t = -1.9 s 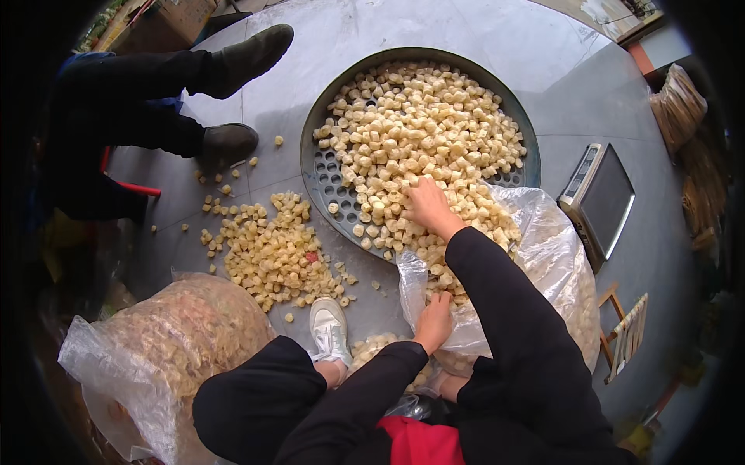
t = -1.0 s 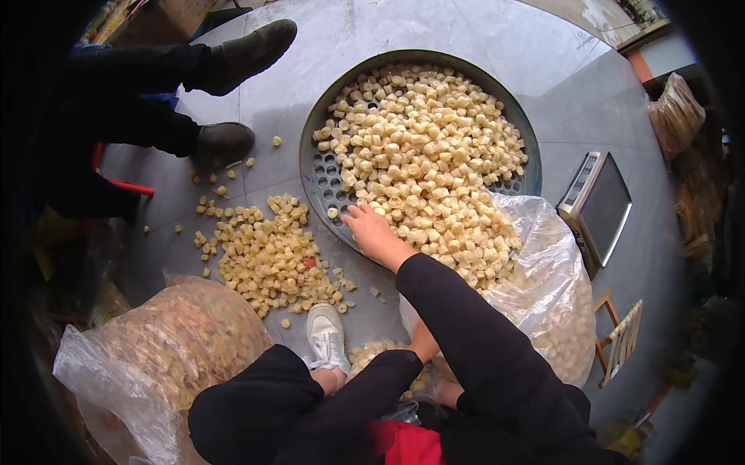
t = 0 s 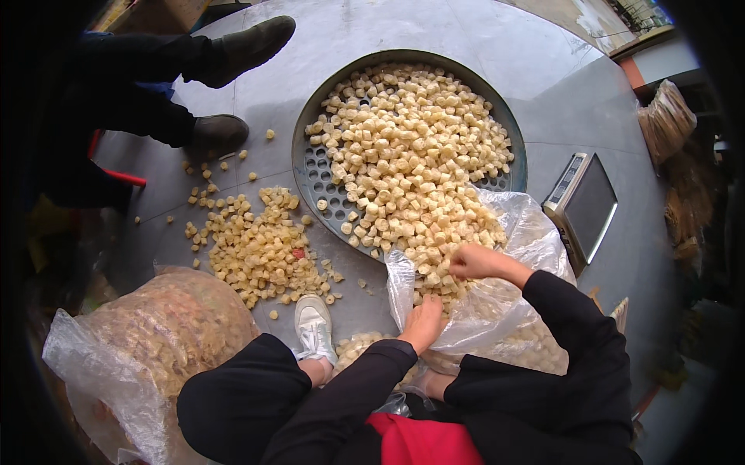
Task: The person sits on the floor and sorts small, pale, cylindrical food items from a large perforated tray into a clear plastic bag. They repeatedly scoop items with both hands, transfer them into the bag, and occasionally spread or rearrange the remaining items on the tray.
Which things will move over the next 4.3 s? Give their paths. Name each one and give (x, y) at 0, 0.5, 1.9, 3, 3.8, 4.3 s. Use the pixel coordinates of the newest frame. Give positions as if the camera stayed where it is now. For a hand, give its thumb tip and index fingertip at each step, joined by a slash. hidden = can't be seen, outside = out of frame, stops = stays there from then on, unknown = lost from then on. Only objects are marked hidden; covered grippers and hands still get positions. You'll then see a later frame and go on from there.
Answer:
large clear plastic bag of pale food pieces: (503, 296) (512, 295) (518, 290) (512, 289) (511, 279) (512, 279)
left hand: (442, 320)/(439, 300) (407, 306)/(396, 280) (443, 298)/(433, 281) (401, 275)/(394, 243) (414, 267)/(414, 256) (418, 264)/(416, 257)
right hand: (454, 270)/(458, 275) (478, 294)/(495, 254) (445, 299)/(450, 262) (444, 216)/(451, 212) (422, 247)/(422, 243) (421, 219)/(429, 210)

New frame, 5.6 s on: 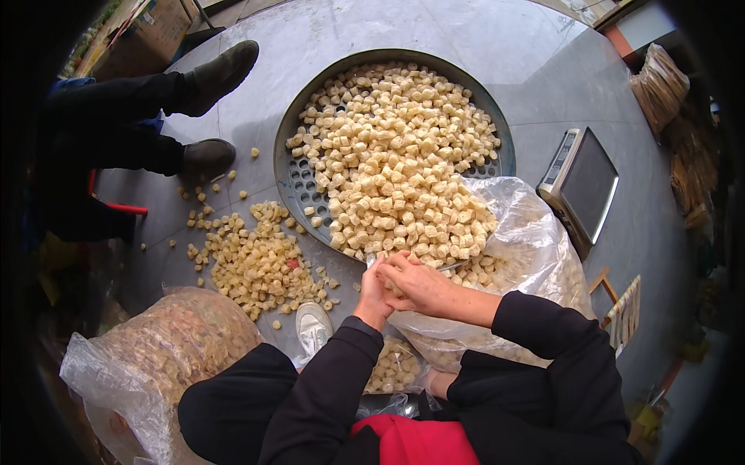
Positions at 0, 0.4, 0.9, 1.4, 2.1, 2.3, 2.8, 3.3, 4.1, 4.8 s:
large clear plastic bag of pale food pieces: (510, 270) (506, 273) (510, 278) (510, 278) (510, 278) (510, 278) (510, 278) (501, 285) (495, 290) (496, 294)
small handful of pale food pieces: (390, 285) (309, 273) hidden hidden hidden hidden hidden hidden hidden hidden
left hand: (384, 253)/(407, 251) (293, 257)/(305, 248) (352, 240)/(351, 232) (422, 315)/(405, 286) (427, 304)/(401, 281) (428, 308)/(403, 286) (437, 300)/(430, 284) (398, 237)/(368, 219) (400, 288)/(411, 281) (424, 283)/(422, 281)
right hand: (396, 296)/(385, 269) (431, 278)/(432, 274) (464, 290)/(471, 271) (457, 302)/(465, 263) (446, 305)/(450, 261) (445, 309)/(451, 270) (445, 291)/(445, 259) (473, 206)/(476, 175) (504, 192)/(501, 207) (500, 226)/(508, 201)

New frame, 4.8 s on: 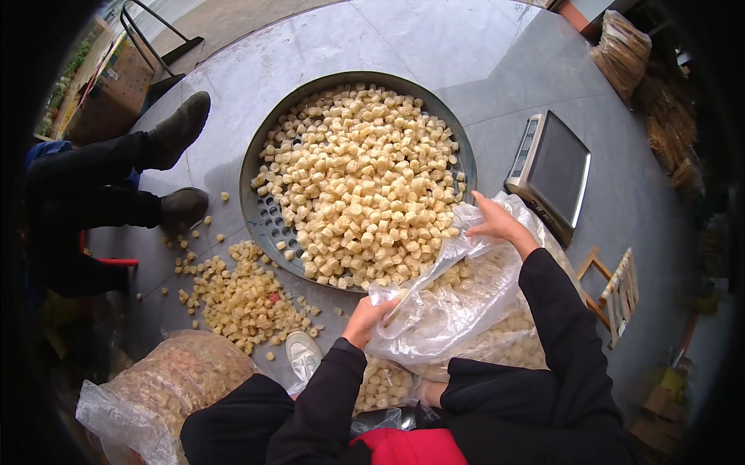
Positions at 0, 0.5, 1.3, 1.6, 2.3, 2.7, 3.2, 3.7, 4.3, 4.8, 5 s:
left hand: (397, 299)/(397, 298) (401, 312)/(398, 312) (428, 344)/(428, 335) (432, 351)/(431, 339) (443, 353)/(442, 345) (436, 349)/(430, 342) (439, 350)/(434, 340) (437, 355)/(435, 343) (446, 366)/(453, 356) (447, 371)/(459, 363) (445, 371)/(457, 362)
right hand: (467, 230)/(472, 203) (445, 234)/(437, 225) (436, 242)/(439, 236) (434, 247)/(438, 239) (417, 252)/(414, 242) (389, 255)/(396, 264) (417, 241)/(416, 242) (420, 263)/(424, 264) (415, 252)/(414, 246) (436, 263)/(438, 257) (435, 261)/(437, 254)

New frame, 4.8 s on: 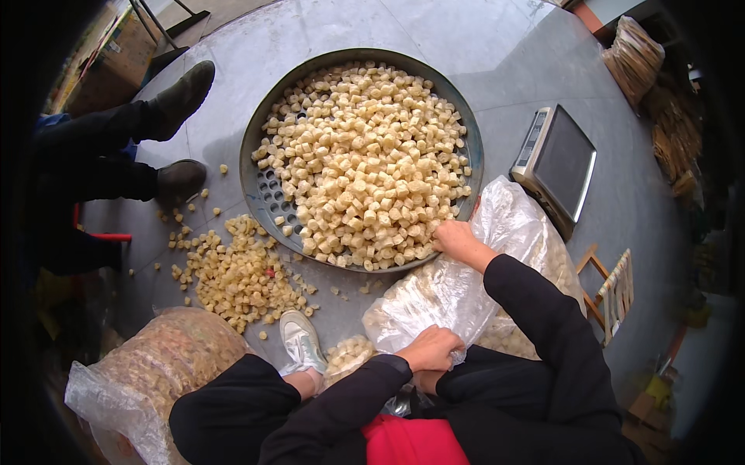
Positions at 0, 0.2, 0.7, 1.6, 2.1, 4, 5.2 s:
large clear plastic bag of pale food pieces: (471, 281) (471, 281) (471, 281) (486, 279) (500, 296) (528, 332) (514, 271)
left hand: (445, 357)/(457, 350) (443, 357)/(455, 349) (443, 356)/(456, 348) (417, 329)/(413, 288) (399, 301)/(410, 300) (514, 375)/(535, 355) (303, 276)/(273, 242)
right hand: (439, 246)/(442, 240) (438, 244)/(440, 236) (440, 229)/(445, 217) (535, 249)/(536, 246) (558, 242)/(553, 237) (579, 338)/(576, 334) (562, 277)/(560, 270)

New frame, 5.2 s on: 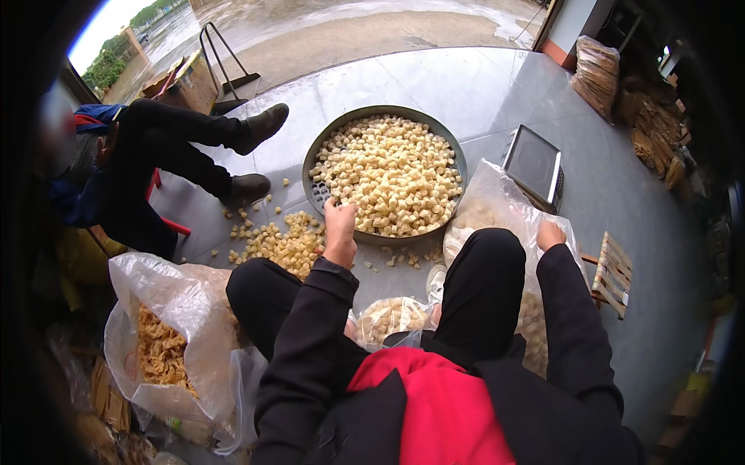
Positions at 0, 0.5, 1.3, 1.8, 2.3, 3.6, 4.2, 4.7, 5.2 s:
round perforated metal tray: (384, 174) (384, 174) (385, 177) (375, 176) (390, 190) (386, 204) (388, 191) (392, 191) (387, 194)
left hand: (356, 204)/(336, 196) (383, 276)/(365, 270) (377, 247)/(377, 246) (351, 237)/(354, 239) (366, 256)/(367, 255) (346, 262)/(339, 255) (352, 233)/(338, 222) (358, 238)/(338, 230) (333, 248)/(322, 240)
right hand: (545, 232)/(543, 230) (464, 211)/(453, 205) (437, 237)/(434, 218) (438, 227)/(437, 224) (446, 249)/(450, 249) (477, 201)/(486, 180) (483, 198)/(483, 196) (485, 197)/(488, 190) (468, 170)/(468, 171)

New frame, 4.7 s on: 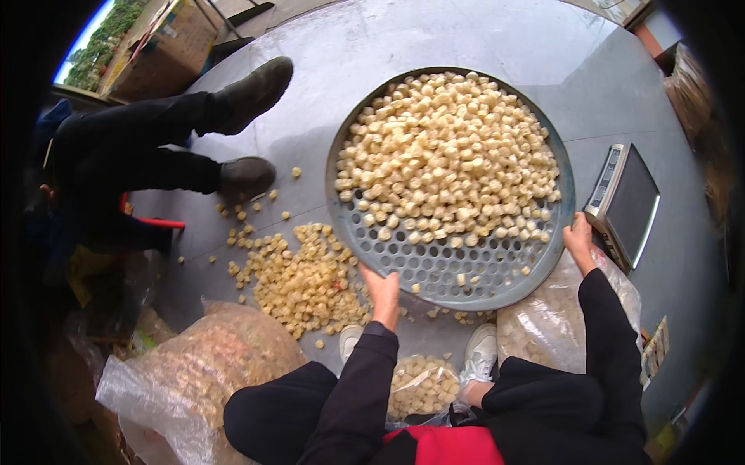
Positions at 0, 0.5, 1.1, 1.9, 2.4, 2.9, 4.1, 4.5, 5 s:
round perforated metal tray: (451, 188) (441, 192) (447, 199) (458, 182) (444, 212) stops
left hand: (394, 271)/(368, 249) (358, 273)/(344, 257) (338, 275)/(335, 258) (325, 255)/(318, 232) (333, 278)/(325, 263) (430, 239)/(394, 183) (426, 249)/(411, 196) (425, 247)/(410, 194) (427, 247)/(406, 192)
right hand: (570, 229)/(576, 219) (561, 188)/(559, 183) (572, 238)/(568, 216) (586, 242)/(587, 214) (558, 254)/(558, 232) (556, 132)/(552, 112) (466, 77)/(458, 66) (461, 67)/(461, 60) (496, 115)/(492, 105)

